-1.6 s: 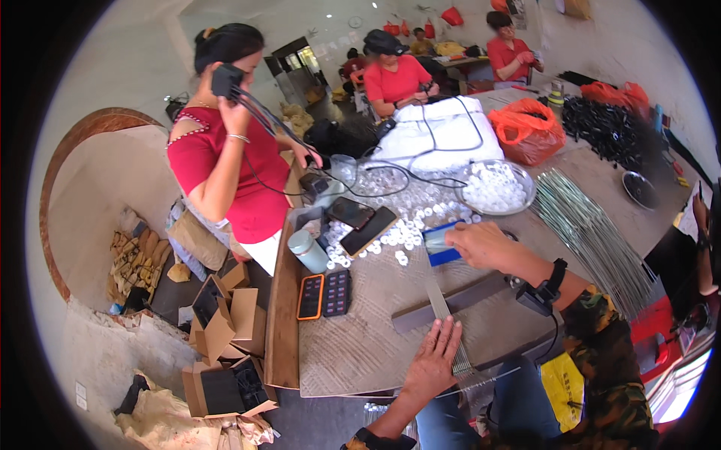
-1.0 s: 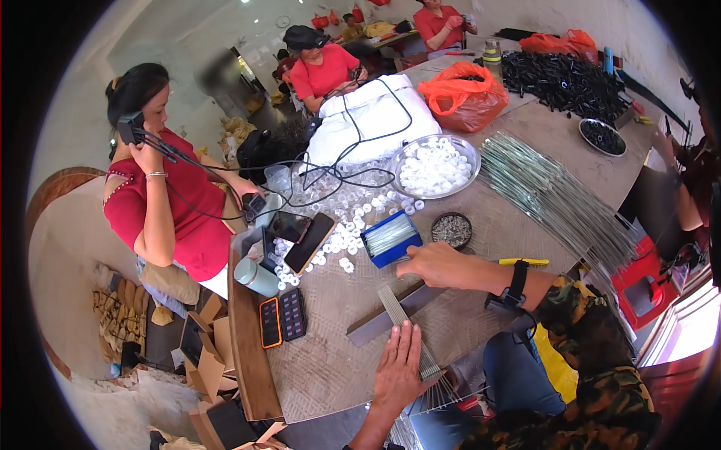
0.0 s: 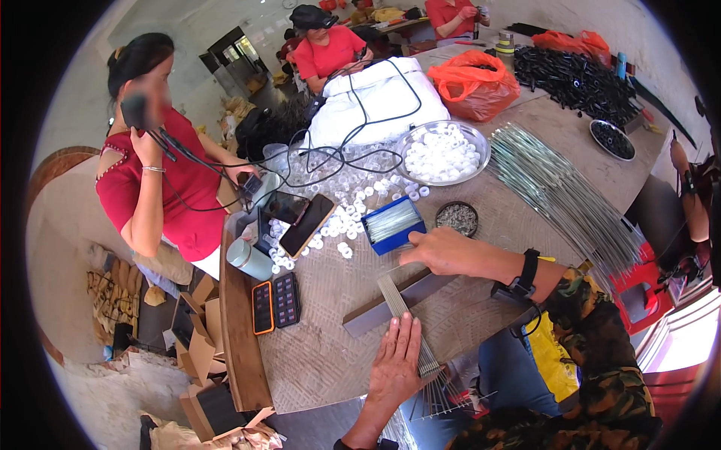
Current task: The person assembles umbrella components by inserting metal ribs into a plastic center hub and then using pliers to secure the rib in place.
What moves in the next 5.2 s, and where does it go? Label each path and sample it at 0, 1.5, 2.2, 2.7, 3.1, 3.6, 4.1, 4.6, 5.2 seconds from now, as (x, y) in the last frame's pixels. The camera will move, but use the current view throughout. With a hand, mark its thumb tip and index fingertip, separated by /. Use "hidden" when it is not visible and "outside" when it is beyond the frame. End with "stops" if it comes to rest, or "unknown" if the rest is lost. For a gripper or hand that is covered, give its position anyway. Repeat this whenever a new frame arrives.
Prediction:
thin metal tie wire: (460, 405) (460, 405) (460, 405) (460, 405) (460, 405) (460, 405) (460, 405) (431, 389) (426, 375)
left hand: (438, 369)/(414, 322) (442, 370)/(419, 322) (441, 368)/(415, 322) (438, 369)/(418, 322) (441, 367)/(423, 320) (447, 370)/(424, 323) (440, 364)/(419, 317) (433, 361)/(428, 321) (433, 355)/(432, 323)
right hand: (425, 259)/(403, 262) (423, 256)/(404, 257) (412, 259)/(404, 259) (408, 261)/(402, 261) (410, 256)/(404, 255) (405, 261)/(401, 262) (485, 326)/(469, 323) (429, 388)/(413, 375) (424, 376)/(410, 368)

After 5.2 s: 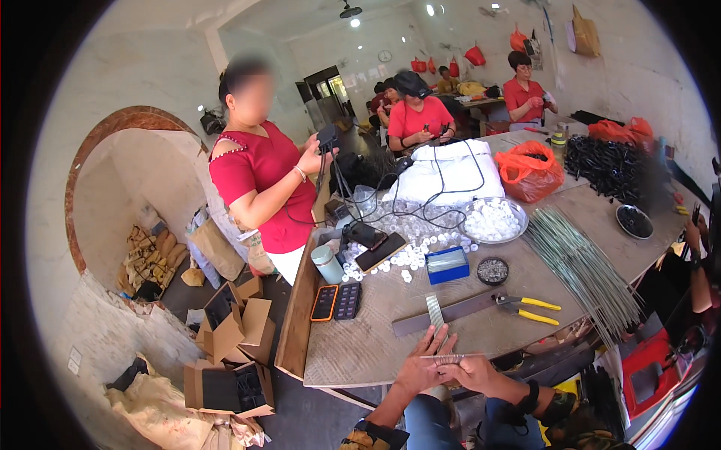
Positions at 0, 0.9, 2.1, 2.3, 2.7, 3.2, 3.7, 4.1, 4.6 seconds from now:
bundle of thin metal umbrella ribs: (440, 343) (491, 401) (473, 402) (467, 401) (472, 396) (482, 389) (488, 383) (490, 382) (483, 391)
white plastic hub: (407, 278) (407, 278) (407, 278) (407, 278) (407, 278) (407, 278) (407, 278) (404, 275) (420, 325)
thin metal tie wire: (448, 357) (499, 351) (471, 365) (467, 365) (468, 357) (483, 351) (490, 348) (493, 346) (489, 360)
left hand: (452, 369)/(458, 340) (497, 421)/(490, 427) (484, 431)/(486, 433) (477, 434)/(479, 436) (483, 425)/(484, 429) (408, 369)/(412, 369) (397, 296)/(398, 283) (408, 291)/(402, 284) (418, 329)/(422, 321)
right hand: (444, 369)/(435, 362) (490, 378)/(479, 381) (467, 384)/(464, 386) (461, 385)/(457, 387) (464, 375)/(460, 379) (474, 376)/(471, 378) (481, 378)/(475, 380) (484, 376)/(478, 379) (478, 387)/(473, 388)

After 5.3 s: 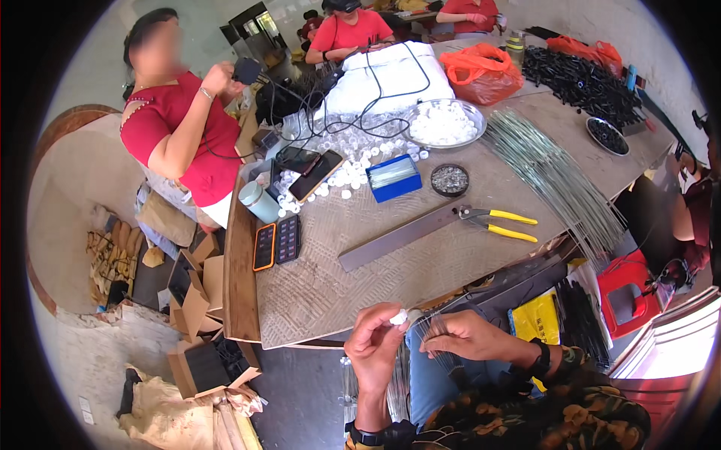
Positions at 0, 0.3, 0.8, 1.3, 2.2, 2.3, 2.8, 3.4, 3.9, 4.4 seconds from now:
bundle of thin metal umbrella ribs: (442, 346) (437, 346) (437, 344) (437, 341) (431, 335) (432, 335) (433, 350) (426, 358) (421, 371) (418, 380)
white plastic hub: (399, 317) (402, 318) (404, 316) (407, 320) (400, 320) (400, 322) (399, 330) (392, 337) (388, 355) (382, 368)
thin metal tie wire: (428, 314) (427, 312) (430, 312) (432, 313) (426, 323) (420, 328) (413, 327) (407, 329) (408, 341) (402, 348)
left hand: (406, 324)/(396, 310) (408, 328)/(400, 313) (409, 326)/(404, 311) (411, 332)/(406, 319) (398, 334)/(388, 318) (395, 336)/(387, 320) (388, 343)/(385, 326) (384, 351)/(377, 333) (375, 366)/(380, 344) (374, 380)/(378, 359)

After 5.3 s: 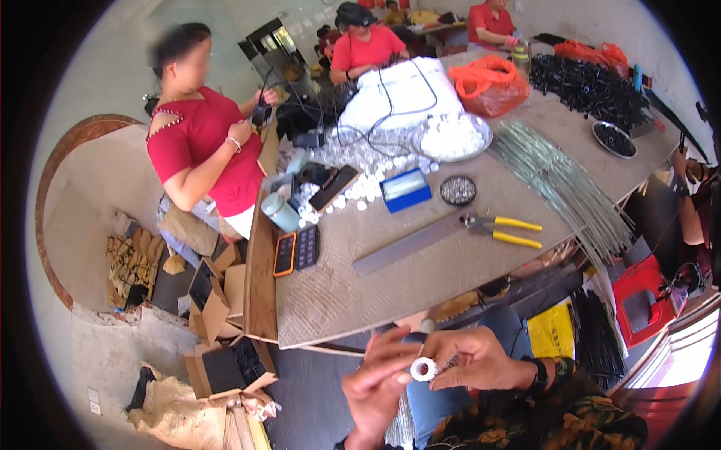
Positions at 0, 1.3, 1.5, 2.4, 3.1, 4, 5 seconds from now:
bundle of thin metal umbrella ribs: (451, 367) (385, 385) (387, 384) (384, 390) (384, 390) (385, 400) (385, 413)
white plastic hub: (424, 369) (359, 384) (361, 383) (357, 389) (360, 388) (361, 401) (330, 422)
left hand: (418, 383)/(413, 355) (364, 390)/(356, 378) (365, 389)/(358, 377) (364, 398)/(354, 380) (367, 393)/(362, 374) (381, 401)/(365, 386) (346, 418)/(334, 409)
right hand: (434, 388)/(433, 375) (379, 394)/(380, 387) (380, 393)/(378, 385) (383, 395)/(380, 389) (382, 399)/(377, 392) (381, 409)/(376, 402) (429, 412)/(424, 403)

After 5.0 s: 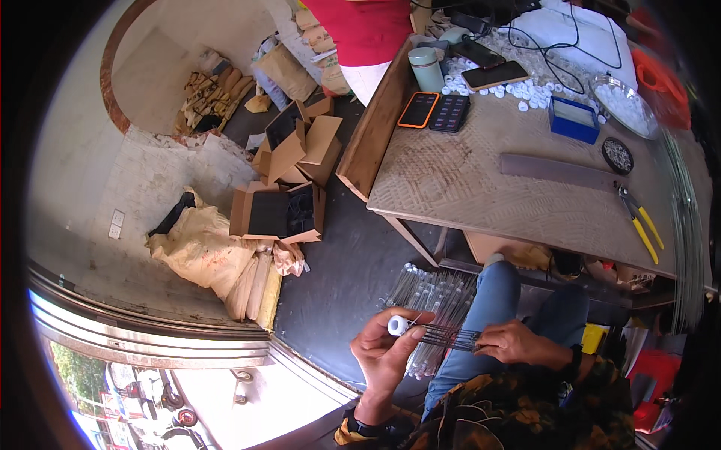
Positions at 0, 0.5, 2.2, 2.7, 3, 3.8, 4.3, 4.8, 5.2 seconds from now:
bundle of thin metal umbrella ribs: (448, 337) (461, 350) (463, 360) (465, 359) (466, 359) (472, 360) (469, 358) (470, 356) (479, 357)
white plastic hub: (398, 326) (413, 344) (422, 353) (423, 347) (426, 347) (432, 350) (432, 346) (433, 341) (449, 347)
thin metal tie wire: (413, 322) (431, 345) (441, 356) (441, 347) (442, 347) (449, 350) (448, 346) (473, 338) (492, 331)
left hand: (419, 329)/(410, 312) (437, 353)/(431, 335) (444, 357)/(440, 341) (449, 350)/(442, 342) (454, 350)/(446, 343) (457, 349)/(452, 343) (458, 345)/(451, 340) (452, 332)/(453, 328) (473, 342)/(476, 320)
right hand: (478, 356)/(479, 344) (486, 364)/(484, 354) (490, 370)/(481, 363) (482, 376)/(478, 367) (481, 376)/(477, 365) (486, 378)/(484, 368) (485, 376)/(483, 366) (485, 377)/(482, 364) (495, 375)/(485, 365)

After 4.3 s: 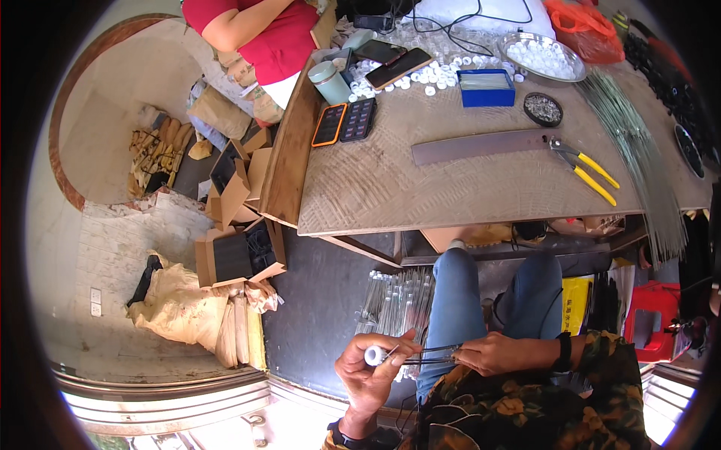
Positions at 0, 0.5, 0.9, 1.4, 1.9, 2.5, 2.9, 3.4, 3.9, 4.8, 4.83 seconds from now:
bundle of thin metal umbrella ribs: (431, 355) (431, 353) (440, 352) (487, 323) (498, 303) (486, 301) (484, 304) (491, 319) (503, 318) (497, 317) (495, 314)
white plastic hub: (375, 355) (376, 350) (391, 354) (439, 323) (469, 303) (467, 305) (465, 307) (463, 341) (479, 328) (474, 321) (475, 316)
yellow-handled pliers: (582, 165) (582, 165) (582, 165) (582, 165) (593, 167) (571, 275) (554, 297) (558, 329) (558, 299) (548, 318) (546, 314)
thin metal tie wire: (392, 352) (414, 340) (431, 329) (453, 314) (485, 300) hidden hidden hidden hidden hidden hidden
left hand: (401, 349)/(393, 345) (394, 338)/(393, 333) (414, 344)/(412, 321) (471, 313)/(470, 313) (489, 307)/(494, 296) (457, 315)/(481, 301) (467, 319)/(482, 297) (484, 373)/(499, 320) (513, 352)/(517, 297) (497, 350)/(510, 310) (499, 343)/(508, 304)
right hand: (462, 366)/(456, 357) (462, 367)/(454, 355) (472, 363)/(458, 355) (537, 273)/(545, 266) (589, 188)/(601, 184) (571, 288)/(560, 252) (557, 305)/(559, 276) (579, 352)/(555, 329) (569, 306)/(572, 284) (569, 346)/(551, 321) (565, 336)/(550, 313)

